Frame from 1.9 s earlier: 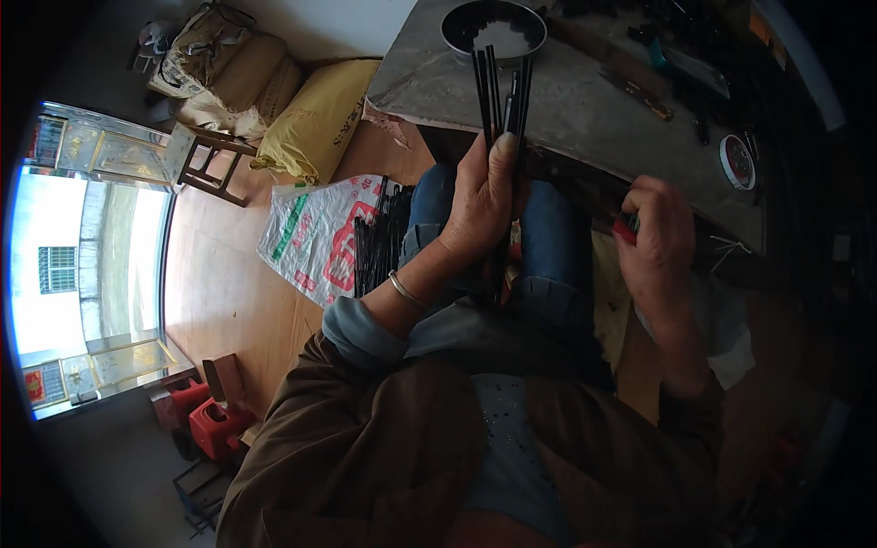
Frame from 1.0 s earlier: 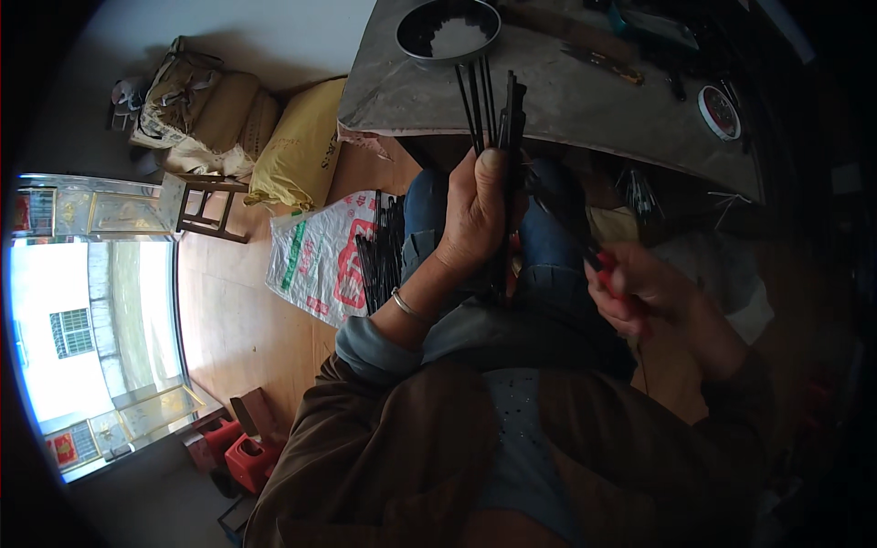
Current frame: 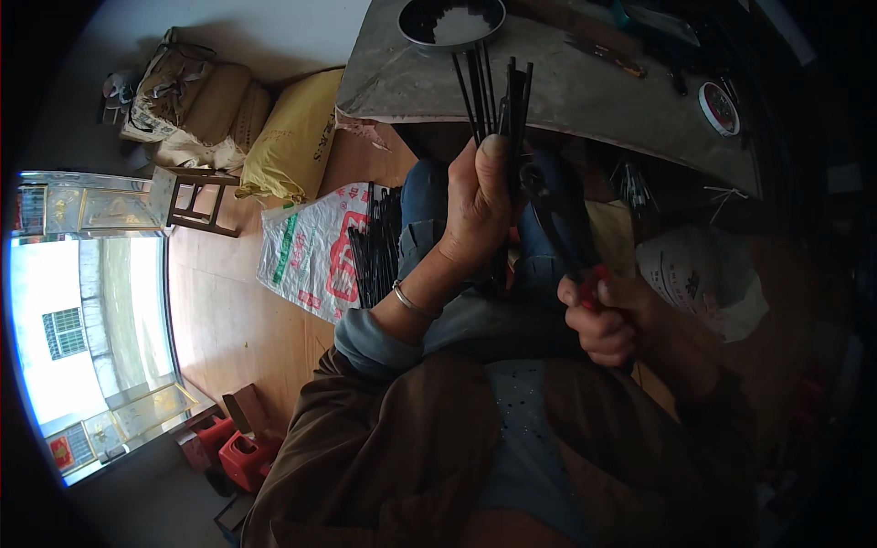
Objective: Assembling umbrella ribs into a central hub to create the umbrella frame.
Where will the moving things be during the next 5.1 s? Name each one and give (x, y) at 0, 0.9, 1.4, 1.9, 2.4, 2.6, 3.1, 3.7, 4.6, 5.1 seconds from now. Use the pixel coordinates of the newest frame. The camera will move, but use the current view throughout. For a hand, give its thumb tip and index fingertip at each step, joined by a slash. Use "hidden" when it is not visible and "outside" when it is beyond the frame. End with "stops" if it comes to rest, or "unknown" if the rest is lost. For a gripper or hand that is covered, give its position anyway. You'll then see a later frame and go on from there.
black umbrella ribs and hub bundle: (507, 167) (509, 160) (519, 160) (527, 164) (509, 164) (503, 167) (510, 169) (501, 158) stops
red-handled pincer pliers: (571, 251) (574, 238) (613, 226) (615, 214) (594, 142) (570, 137) (577, 160) (585, 166) (599, 208) (582, 220)
left hand: (491, 132)/(521, 157) (490, 119)/(527, 159) (507, 125)/(535, 162) (522, 130)/(539, 163) (487, 126)/(533, 157) (469, 132)/(526, 138) (492, 145)/(527, 144) (490, 117)/(513, 160) (492, 117)/(525, 138) (493, 110)/(515, 150)
right hand: (591, 289)/(559, 305) (582, 253)/(574, 285) (611, 257)/(626, 268) (618, 242)/(626, 233) (572, 184)/(564, 184) (546, 174)/(529, 167) (528, 198)/(524, 175) (590, 193)/(599, 163) (625, 224)/(623, 186) (596, 241)/(598, 217)

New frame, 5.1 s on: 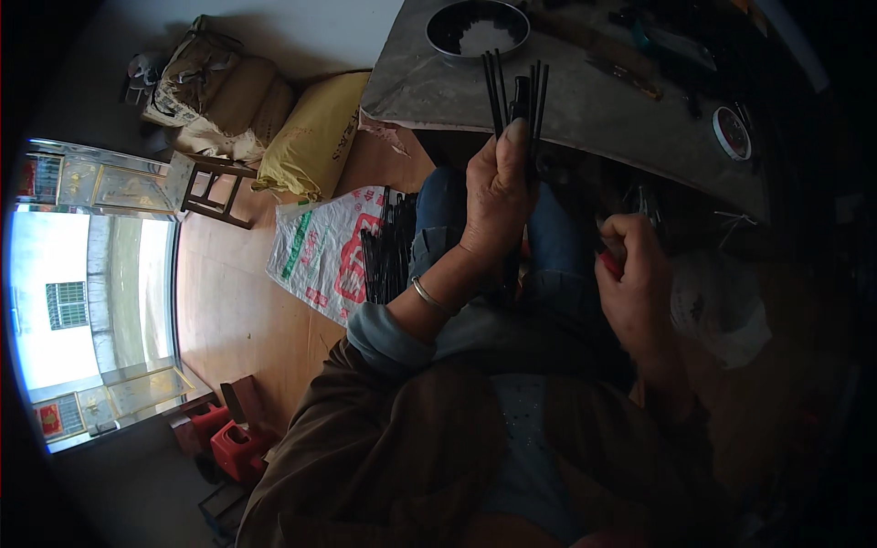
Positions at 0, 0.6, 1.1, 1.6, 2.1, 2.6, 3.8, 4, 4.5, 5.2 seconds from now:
red-handled pincer pliers: (592, 236) (575, 229) (585, 231) (589, 255) (598, 251) (603, 245) (598, 230) (599, 234) (608, 230) (610, 231)
left hand: (513, 123)/(532, 163) (519, 124)/(535, 165) (508, 120)/(539, 150) (514, 127)/(543, 160) (506, 120)/(559, 160) (525, 128)/(551, 167) (511, 123)/(548, 160) (517, 122)/(546, 156) (516, 119)/(552, 161) (524, 123)/(556, 157)
right hand: (604, 257)/(607, 233) (569, 253)/(585, 238) (570, 261)/(596, 212) (600, 298)/(584, 300) (610, 301)/(597, 290) (626, 306)/(609, 297) (622, 261)/(604, 262) (615, 268)/(592, 236) (619, 261)/(597, 228) (619, 294)/(613, 263)

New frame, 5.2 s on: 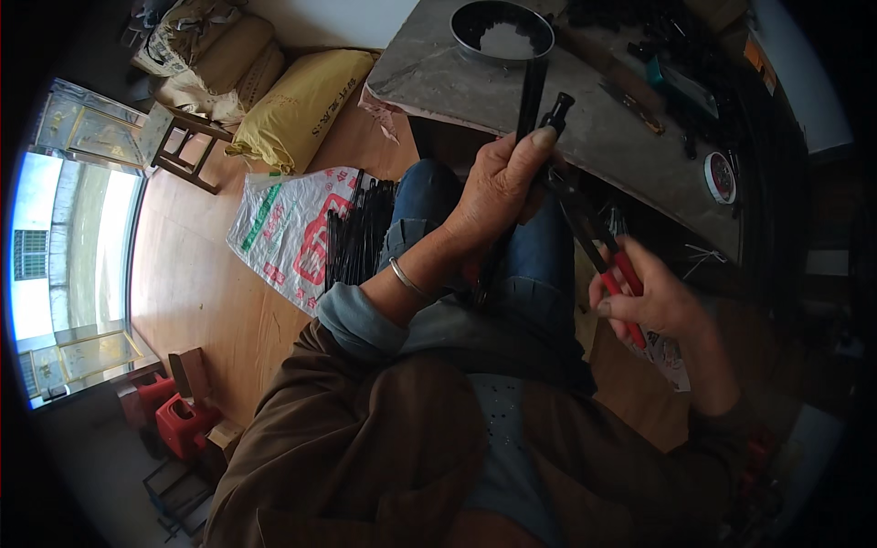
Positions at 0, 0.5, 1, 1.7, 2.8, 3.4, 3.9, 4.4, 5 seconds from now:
black umbrella ribs and hub bundle: (525, 171) (518, 168) (519, 164) (534, 159) (521, 163) (485, 154) stops
red-handled pincer pliers: (602, 249) (590, 252) (626, 234) (723, 153) (677, 157) (563, 128) stops
left hand: (545, 132)/(564, 171) (532, 124)/(549, 164) (530, 114)/(556, 165) (540, 110)/(545, 161) (523, 120)/(543, 158) (481, 111)/(509, 134) (491, 112)/(512, 136) unknown
right hand: (603, 310)/(599, 280) (611, 268)/(584, 266) (631, 276)/(614, 247) (723, 168)/(729, 171) (670, 140)/(662, 154) (525, 129)/(509, 146) (528, 128)/(510, 138) (527, 132)/(511, 143) (523, 129)/(512, 136)

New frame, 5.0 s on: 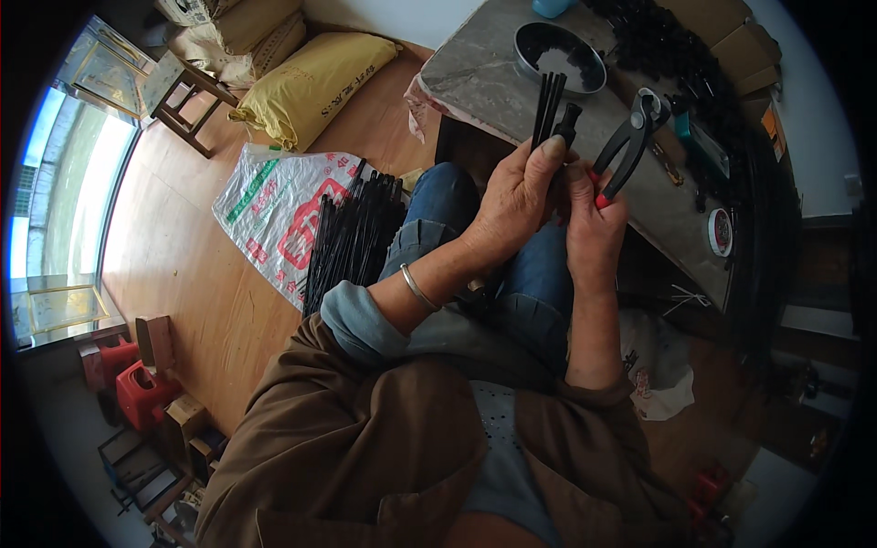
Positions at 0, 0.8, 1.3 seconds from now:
red-handled pincer pliers: (612, 169) (607, 275) (611, 272)
left hand: (555, 137)/(571, 164) (568, 138)/(578, 190) (565, 142)/(574, 189)
right hand: (575, 162)/(560, 165) (598, 287)/(579, 269) (592, 288)/(598, 299)

